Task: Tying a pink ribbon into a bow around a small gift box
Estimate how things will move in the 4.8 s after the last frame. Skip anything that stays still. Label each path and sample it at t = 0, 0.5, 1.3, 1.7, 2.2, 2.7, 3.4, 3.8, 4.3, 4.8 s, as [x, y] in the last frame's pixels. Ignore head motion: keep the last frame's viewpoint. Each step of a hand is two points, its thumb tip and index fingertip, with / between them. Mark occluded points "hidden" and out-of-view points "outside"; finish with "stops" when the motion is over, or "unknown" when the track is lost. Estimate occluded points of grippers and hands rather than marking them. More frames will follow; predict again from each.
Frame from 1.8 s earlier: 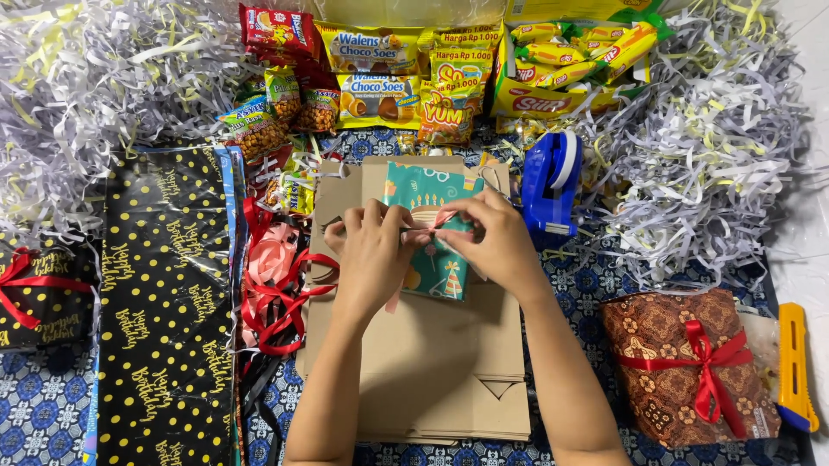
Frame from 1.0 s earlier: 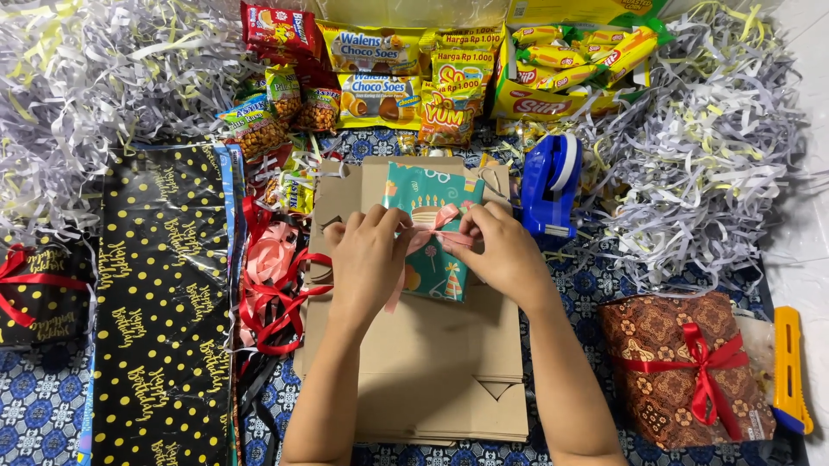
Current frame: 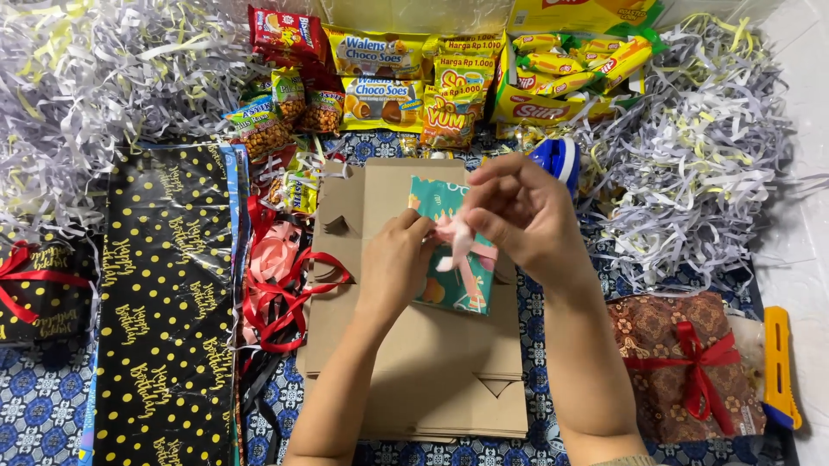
pink ribbon: [459, 233] [457, 225] [468, 183] [482, 180] [485, 167] [486, 155] [487, 176] [480, 159] [500, 199] [455, 204]
left hand: [433, 244]/[429, 237] [431, 224]/[424, 224] [417, 182]/[425, 200] [458, 158]/[443, 171] [475, 172]/[451, 154] [500, 160]/[536, 136] [487, 160]/[505, 161] [487, 170]/[502, 178] [498, 219]/[494, 229] [401, 198]/[422, 202]
right hand: [468, 219]/[473, 180] [474, 229]/[475, 223] [505, 181]/[518, 167] [513, 173]/[521, 125] [501, 171]/[532, 95] [488, 161]/[537, 92] [500, 163]/[532, 118] [469, 203]/[493, 152] [476, 176]/[472, 158] [474, 225]/[487, 196]

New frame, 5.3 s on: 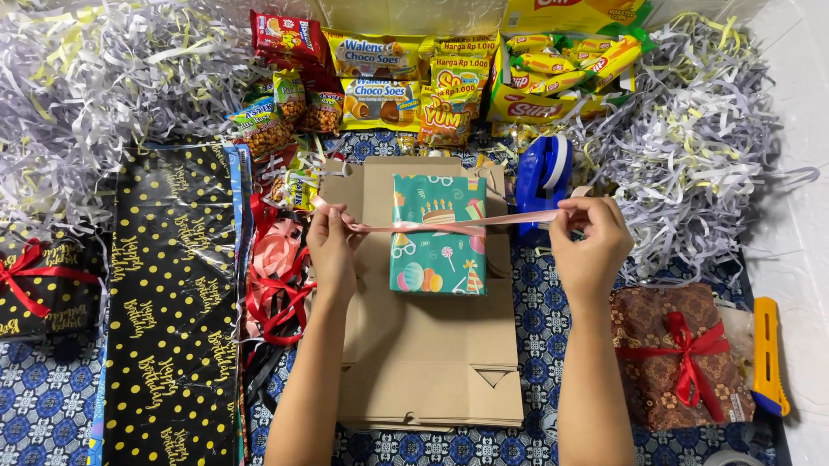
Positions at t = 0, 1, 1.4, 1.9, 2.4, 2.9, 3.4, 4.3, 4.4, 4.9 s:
pink ribbon: [440, 227] [441, 230] [444, 233] [454, 231] [459, 234] [469, 238] [452, 229] [424, 233] stops
left hand: [332, 211]/[345, 207] [410, 233]/[410, 226] [420, 234]/[424, 229] [401, 229]/[430, 233] [403, 247]/[448, 235] [410, 247]/[444, 242] [408, 249]/[445, 238] [399, 254]/[394, 239] [397, 261]/[395, 243] [392, 245]/[388, 247]
right hand: [566, 213]/[563, 207] [470, 240]/[461, 223] [464, 224]/[465, 227] [470, 224]/[470, 220] [478, 223]/[482, 224] [494, 255]/[494, 256] [451, 241]/[455, 236] [448, 226]/[447, 223] stops

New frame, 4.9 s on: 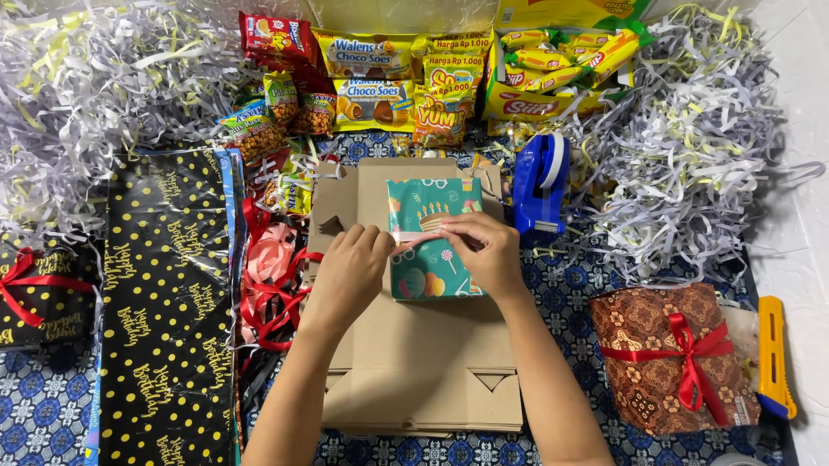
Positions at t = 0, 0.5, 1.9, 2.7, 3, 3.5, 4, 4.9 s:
pink ribbon: [421, 237] [421, 238] [425, 238] [439, 228] [439, 228] [437, 227] [434, 223] [442, 228]
left hand: [386, 249]/[382, 251] [394, 253]/[388, 260] [405, 250]/[399, 256] [423, 232]/[439, 238] [422, 231]/[436, 238] [436, 233]/[440, 221] [436, 229]/[434, 222] [437, 234]/[440, 229]

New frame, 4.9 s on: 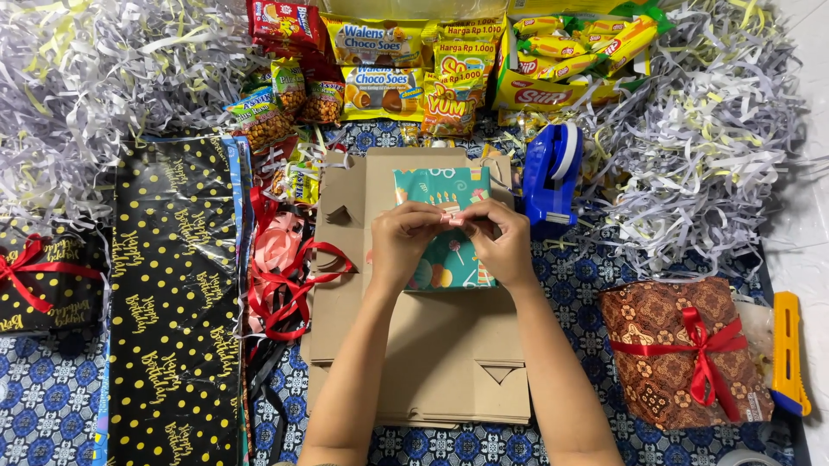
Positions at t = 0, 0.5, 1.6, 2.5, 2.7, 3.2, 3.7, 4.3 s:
left hand: [447, 224]/[450, 218] [445, 227]/[449, 219] [443, 224]/[456, 217] [444, 217]/[448, 213] [447, 219]/[443, 218] [445, 223]/[445, 220] [449, 228]/[445, 226] [448, 232]/[454, 236]
right hand: [456, 218]/[456, 219] [457, 220]/[452, 219] [454, 221]/[451, 213] [449, 218]/[450, 214] [451, 224]/[449, 219] [454, 230]/[451, 234] [449, 234]/[452, 234] [465, 217]/[456, 211]

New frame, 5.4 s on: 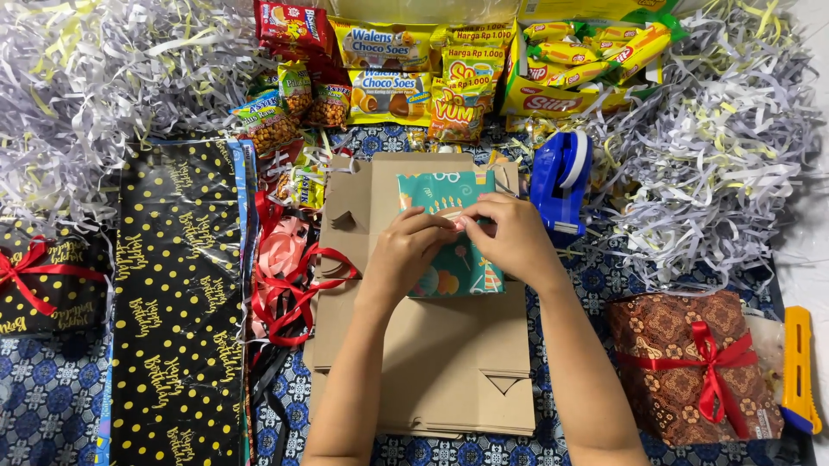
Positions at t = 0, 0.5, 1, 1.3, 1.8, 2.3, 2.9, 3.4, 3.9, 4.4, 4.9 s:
left hand: [447, 235]/[453, 238] [442, 240]/[436, 249] [427, 239]/[423, 247] [431, 236]/[424, 237] [435, 231]/[426, 246] [437, 249]/[436, 228] [456, 257]/[470, 235] [439, 246]/[439, 235] [440, 232]/[438, 213] [424, 232]/[410, 200] [451, 241]/[460, 232]
right hand: [464, 220]/[459, 220] [466, 205]/[469, 206] [470, 197]/[474, 201] [449, 212]/[461, 203] [467, 198]/[476, 194] [464, 203]/[478, 202] [466, 203]/[480, 203] [469, 205]/[481, 201] [469, 206]/[484, 197] [475, 206]/[518, 200] [479, 247]/[474, 233]

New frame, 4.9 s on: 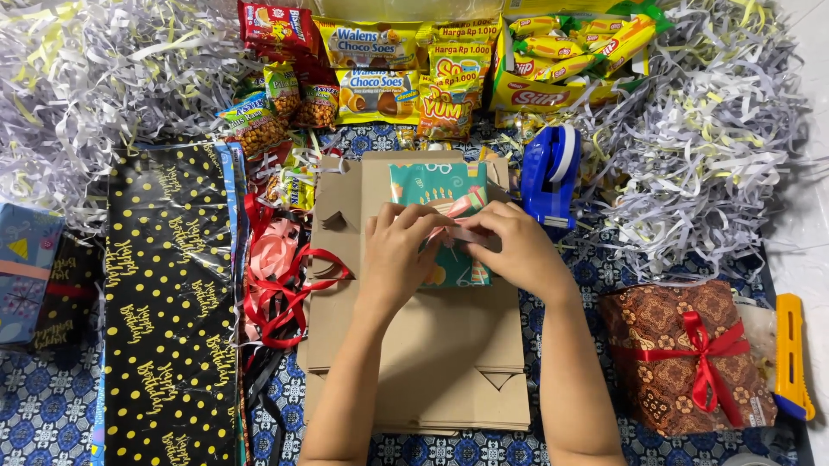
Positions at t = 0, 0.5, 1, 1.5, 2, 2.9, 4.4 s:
pink ribbon: [452, 224] [456, 224] [451, 221] [446, 222] [434, 222] [440, 221] [444, 222]
left hand: [439, 238]/[447, 230] [442, 230]/[448, 224] [433, 223]/[439, 228] [414, 228]/[400, 233] [430, 237]/[417, 235] [416, 224]/[395, 217] [407, 242]/[385, 198]
right hand: [467, 244]/[462, 230] [462, 252]/[458, 214] [479, 271]/[473, 267] [484, 237]/[485, 219] [440, 198]/[459, 206] [454, 202]/[466, 215] [491, 212]/[494, 179]

